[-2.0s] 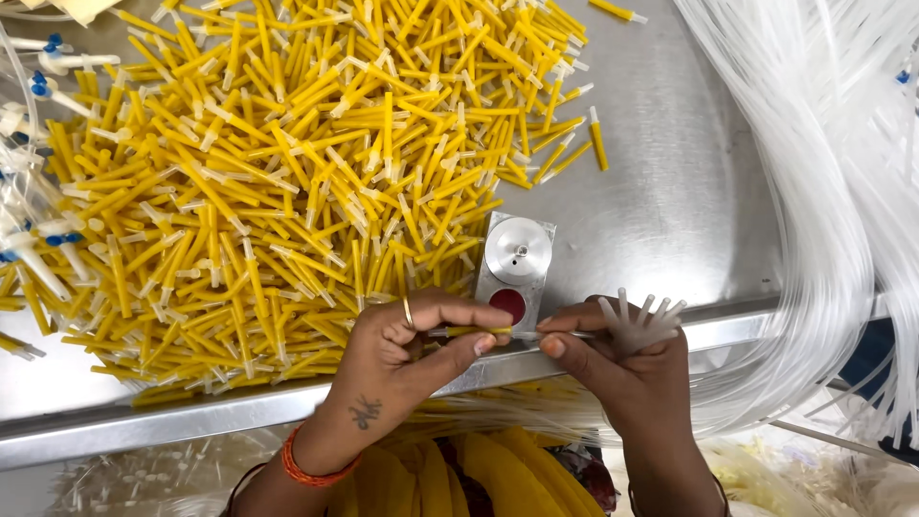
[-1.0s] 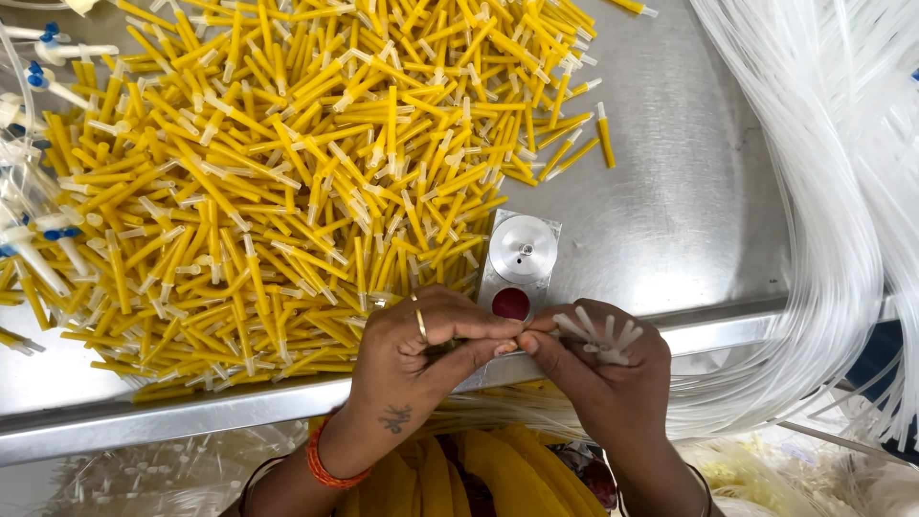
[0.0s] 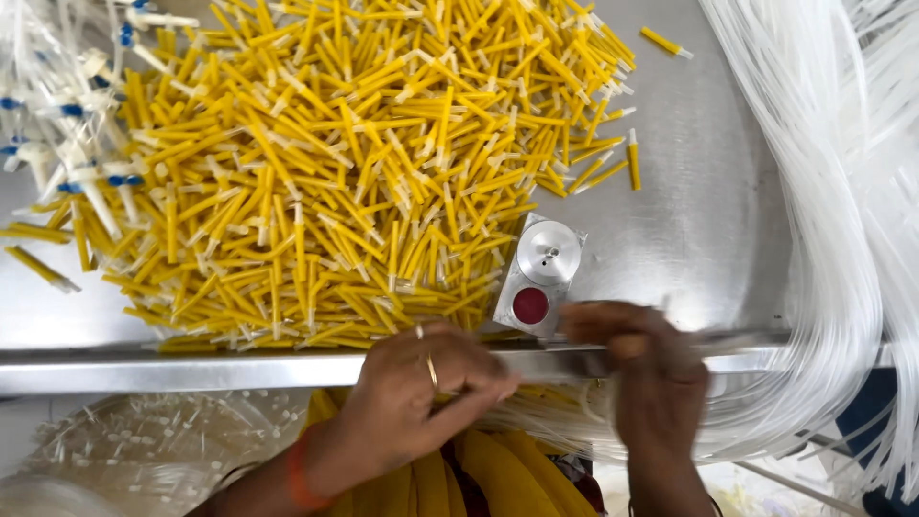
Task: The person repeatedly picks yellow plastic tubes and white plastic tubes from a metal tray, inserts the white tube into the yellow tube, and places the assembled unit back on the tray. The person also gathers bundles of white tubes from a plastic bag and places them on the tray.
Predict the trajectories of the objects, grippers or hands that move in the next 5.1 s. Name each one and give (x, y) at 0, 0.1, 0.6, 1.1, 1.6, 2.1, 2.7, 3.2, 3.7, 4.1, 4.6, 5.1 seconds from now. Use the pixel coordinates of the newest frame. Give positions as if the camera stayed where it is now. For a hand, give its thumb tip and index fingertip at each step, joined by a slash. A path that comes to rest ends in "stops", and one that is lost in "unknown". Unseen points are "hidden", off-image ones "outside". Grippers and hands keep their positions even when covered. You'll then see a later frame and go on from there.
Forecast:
bunch of translucent white tubes: (704, 345) (728, 320) (656, 328) (645, 317) (595, 308) (637, 322) (636, 336) (621, 344) (624, 345) (624, 355) (606, 343) (697, 313)
yellow tube with clear tip: hidden hidden hidden hidden (513, 301) (497, 304) (498, 324) (500, 333) (512, 325) (514, 331) (489, 333) hidden
left hand: (504, 393)/(494, 386) (449, 444)/(429, 440) (388, 249)/(366, 227) (400, 260)/(390, 244) (501, 308)/(496, 302) (505, 313)/(505, 303) (510, 341)/(523, 320) (515, 342)/(529, 322) (515, 336)/(523, 316) (516, 341)/(527, 323) (517, 337)/(526, 315) (399, 410)/(413, 394)
right hand: (622, 326)/(596, 313) (697, 331)/(662, 293) (580, 318)/(590, 303) (581, 314)/(585, 304) (565, 316)/(581, 314) (577, 327)/(583, 320) (557, 344)/(563, 328) (550, 345)/(556, 331) (560, 334)/(558, 324) (559, 338)/(558, 330) (546, 331)/(548, 319) (652, 320)/(648, 303)

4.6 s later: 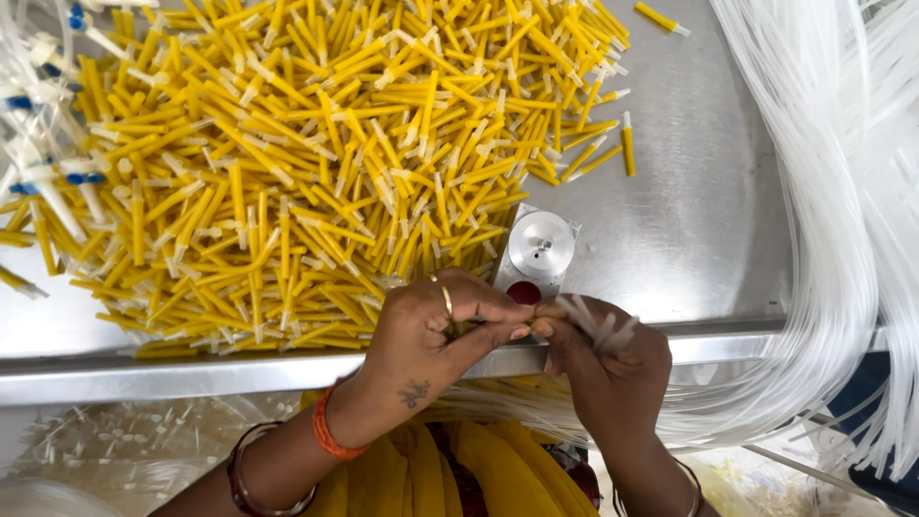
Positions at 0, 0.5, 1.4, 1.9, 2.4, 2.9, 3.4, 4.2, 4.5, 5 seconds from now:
bunch of translucent white tubes: (606, 333) (699, 302) (649, 312) (643, 311) (593, 298) (580, 283) (629, 320) (619, 320) (605, 329) (593, 337)
yellow tube with clear tip: hidden hidden (252, 195) (498, 324) (513, 294) (516, 299) (492, 316) (496, 327) stops
left hand: (517, 329)/(525, 307) (397, 406)/(411, 389) (231, 206)/(217, 187) (485, 333)/(493, 315) (512, 308)/(505, 294) (512, 307)/(504, 293) (497, 332)/(508, 304) (508, 338)/(522, 319) stops
right hand: (546, 322)/(547, 310) (654, 309)/(649, 291) (580, 314)/(581, 297) (585, 307)/(584, 290) (567, 317)/(585, 315) (562, 312)/(568, 297) (565, 334)/(568, 318) (551, 342)/(559, 327) (543, 342)/(550, 332) (543, 339)/(542, 324)

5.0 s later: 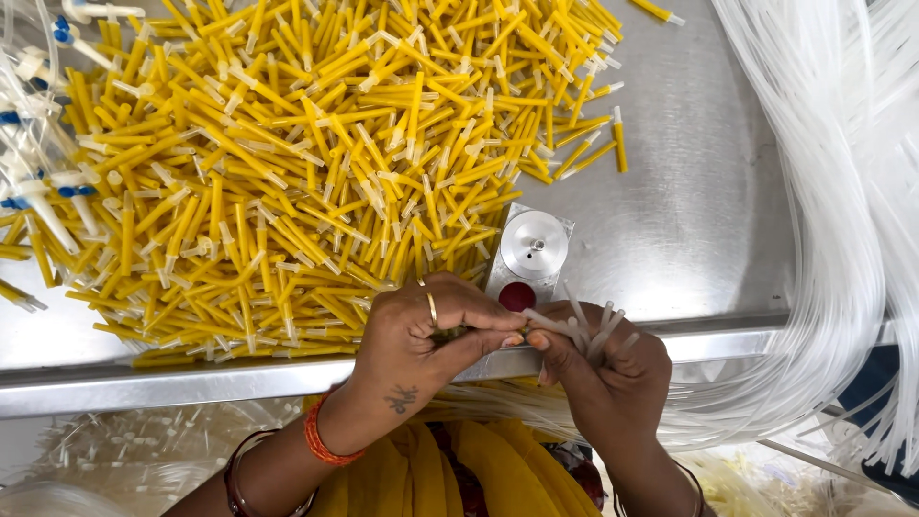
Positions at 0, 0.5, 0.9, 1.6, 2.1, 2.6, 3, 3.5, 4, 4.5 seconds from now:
bunch of translucent white tubes: (589, 335) (749, 298) (684, 289) (666, 285) (660, 289) (679, 274) (669, 281) (606, 295) (569, 291) (653, 299)
yellow tube with clear tip: hidden hidden hidden hidden hidden hidden hidden (505, 287) (491, 297) (477, 306)
left hand: (506, 338)/(518, 315) (446, 428)/(427, 423) (460, 91)/(470, 9) (341, 196)/(342, 130) (384, 281)/(397, 239) (432, 235)/(438, 189) (440, 206)/(442, 198) (498, 299)/(498, 287) (498, 287)/(495, 282) (486, 316)/(504, 284)
right hand: (539, 338)/(538, 323) (684, 303)/(641, 282) (643, 302)/(605, 277) (627, 293)/(596, 278) (622, 297)/(592, 281) (636, 286)/(651, 275) (604, 289)/(605, 279) (579, 310)/(600, 304) (555, 307)/(573, 290) (606, 311)/(585, 302)

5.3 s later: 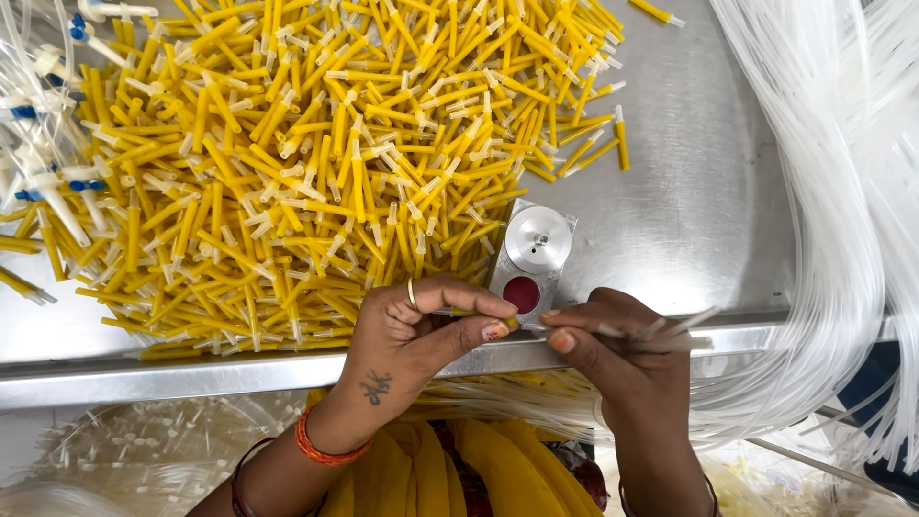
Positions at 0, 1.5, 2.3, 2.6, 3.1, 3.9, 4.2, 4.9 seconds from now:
bunch of translucent white tubes: (653, 337) (603, 338) (645, 309) (642, 323) (581, 307) (654, 344) (641, 342) (608, 354)
left hand: (492, 327)/(504, 311) (509, 343)/(518, 324) (397, 315)/(418, 298) (427, 306)/(444, 292) (489, 309)/(503, 306) (504, 347)/(519, 323) (510, 348)/(525, 328) (510, 350)/(517, 331)
right hand: (558, 334)/(559, 321) (538, 334)/(540, 324) (584, 314)/(597, 304) (577, 325)/(580, 317) (557, 321)/(583, 325) (558, 351)/(565, 333) (558, 341)/(566, 326) (547, 342)/(547, 333)

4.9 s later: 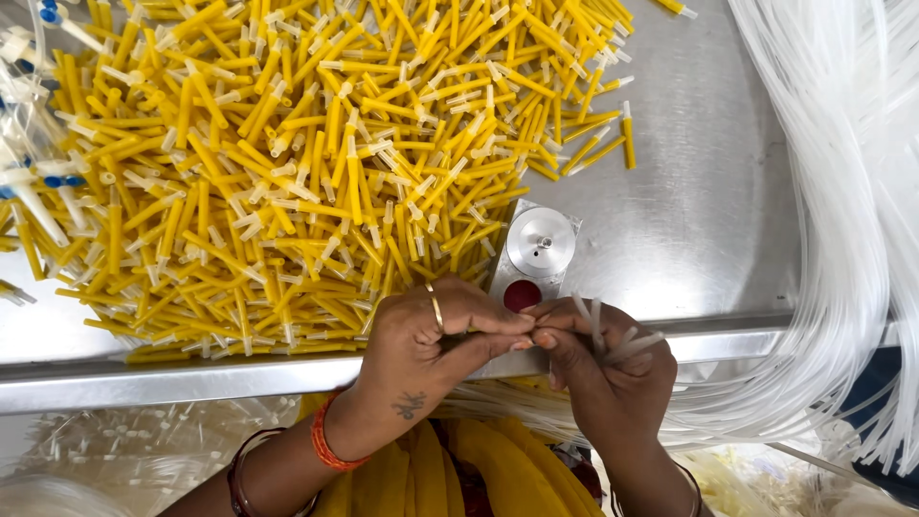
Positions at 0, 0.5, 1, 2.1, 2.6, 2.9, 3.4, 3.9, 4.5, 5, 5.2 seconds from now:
bunch of translucent white tubes: (610, 345) (714, 315) (655, 325) (636, 321) (639, 335) (631, 334) (617, 345) (613, 337) (659, 321) (651, 311) (654, 320)
left hand: (513, 339)/(519, 320) (418, 454)/(407, 446) (444, 291)/(453, 277) (488, 333)/(511, 307) (504, 335)/(517, 315) (510, 339)/(519, 319) (507, 340)/(521, 319) (509, 338)/(517, 318) (503, 372)/(507, 362) (398, 262)/(408, 251) (418, 250)/(417, 244)
right hand: (549, 332)/(549, 322) (689, 323)/(659, 295) (570, 313)/(579, 303) (579, 324)/(576, 314) (557, 340)/(561, 326) (554, 335)/(561, 320) (541, 335)/(548, 319) (551, 326)/(550, 315) (617, 313)/(586, 300) (574, 311)/(584, 305) (583, 309)/(578, 288)

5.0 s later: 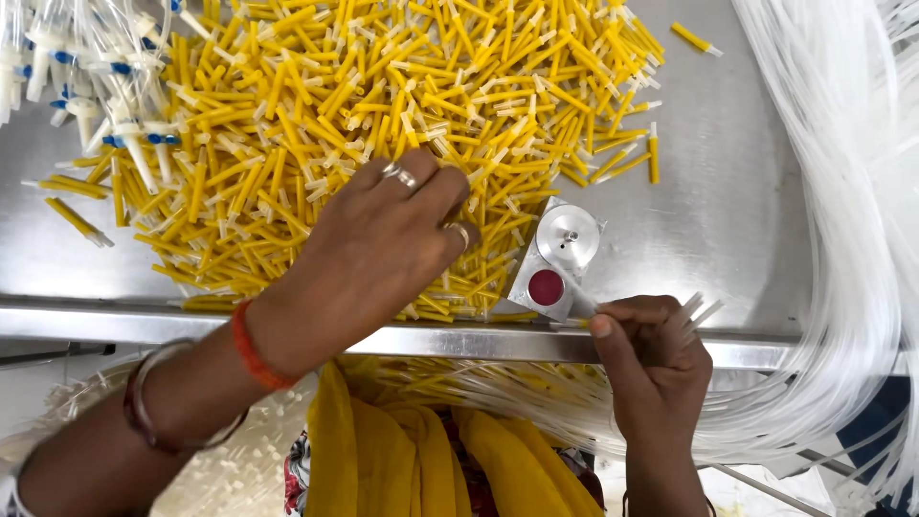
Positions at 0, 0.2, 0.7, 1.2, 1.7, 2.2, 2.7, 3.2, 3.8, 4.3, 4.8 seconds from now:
bunch of translucent white tubes: (678, 325) (679, 334) (638, 320) (608, 301) (662, 333) (673, 336) (652, 336) (652, 349) (641, 369) (678, 344) hidden
yellow tube with clear tip: hidden hidden (533, 287) (527, 297) (522, 306) (517, 314) (521, 323) (522, 325) (529, 327) (522, 331) hidden
left hand: (444, 251)/(454, 242) (465, 241)/(464, 236) (525, 295)/(527, 280) (530, 305)/(541, 290) (521, 321)/(541, 302) (527, 328)/(539, 312) (536, 335)/(549, 314) (534, 334)/(548, 313) (543, 333)/(552, 314) (524, 365)/(526, 351) (660, 496)/(699, 351)
right hand: (601, 319)/(611, 314) (610, 318)/(606, 297) (588, 317)/(600, 298) (585, 310)/(604, 309) (577, 339)/(585, 327) (581, 338)/(587, 328) (571, 332)/(582, 324) (573, 338)/(580, 327) (575, 334)/(577, 328) (627, 328)/(587, 304) (603, 355)/(561, 300)

